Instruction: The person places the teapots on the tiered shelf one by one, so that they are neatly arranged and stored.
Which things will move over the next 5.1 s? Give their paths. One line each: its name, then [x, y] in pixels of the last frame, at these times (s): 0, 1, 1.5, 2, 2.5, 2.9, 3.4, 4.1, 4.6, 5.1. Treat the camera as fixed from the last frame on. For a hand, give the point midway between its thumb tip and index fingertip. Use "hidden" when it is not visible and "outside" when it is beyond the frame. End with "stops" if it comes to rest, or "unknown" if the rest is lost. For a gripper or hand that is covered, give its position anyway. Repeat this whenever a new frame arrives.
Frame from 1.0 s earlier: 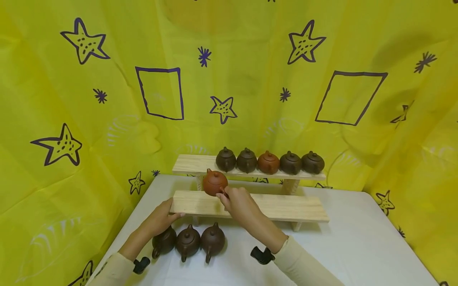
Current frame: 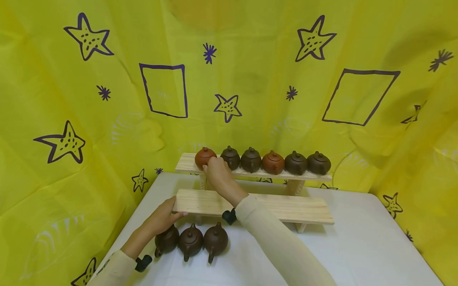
large dark brown clay teapot: [215, 240] [215, 240] [215, 240] [215, 240] [217, 240] [217, 240] [223, 244] [259, 237] [292, 207] [302, 207]
right hand: [208, 171] [206, 173] [210, 220] [217, 261] [228, 259] [226, 258] [234, 260] [273, 256] [302, 229] [310, 223]

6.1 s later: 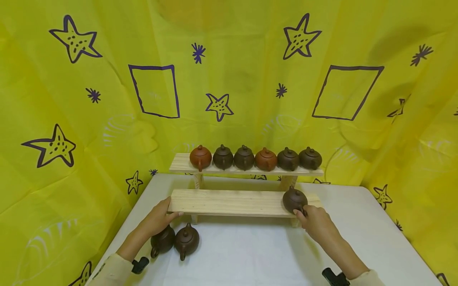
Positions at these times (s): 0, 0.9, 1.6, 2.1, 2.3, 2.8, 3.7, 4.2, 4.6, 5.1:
dark brown clay teapot: [187, 239] [187, 239] [187, 239] [188, 241] [189, 241] [190, 244] [221, 228] [251, 200] [259, 199] [260, 199]
right hand: [303, 218] [245, 257] [184, 268] [201, 259] [199, 257] [201, 257] [232, 245] [257, 217] [265, 213] [265, 213]

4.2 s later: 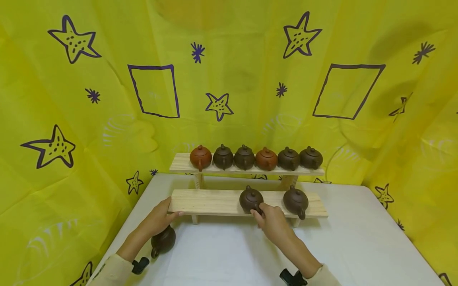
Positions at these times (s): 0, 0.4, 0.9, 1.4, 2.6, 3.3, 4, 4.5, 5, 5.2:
dark brown clay teapot: [251, 200] [260, 199] stops
dark brown clay teapot: [164, 239] [164, 239] [164, 239] [164, 239] [164, 239] [165, 236] [169, 242] [169, 241] [180, 243] [188, 237]
right hand: [258, 217] [265, 213] [266, 213] [259, 237] [161, 267] [175, 255] [180, 258] [177, 255] [190, 256] [198, 251]

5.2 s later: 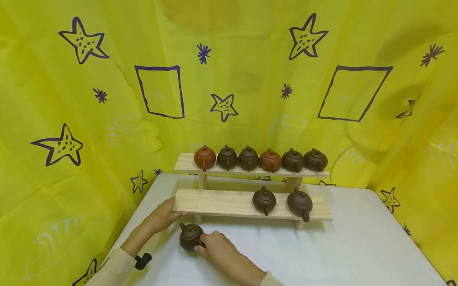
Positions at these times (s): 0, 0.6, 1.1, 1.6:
dark brown clay teapot: [191, 237] [223, 203] [228, 199] [226, 199]
right hand: [201, 251] [229, 219] [231, 214] [228, 213]

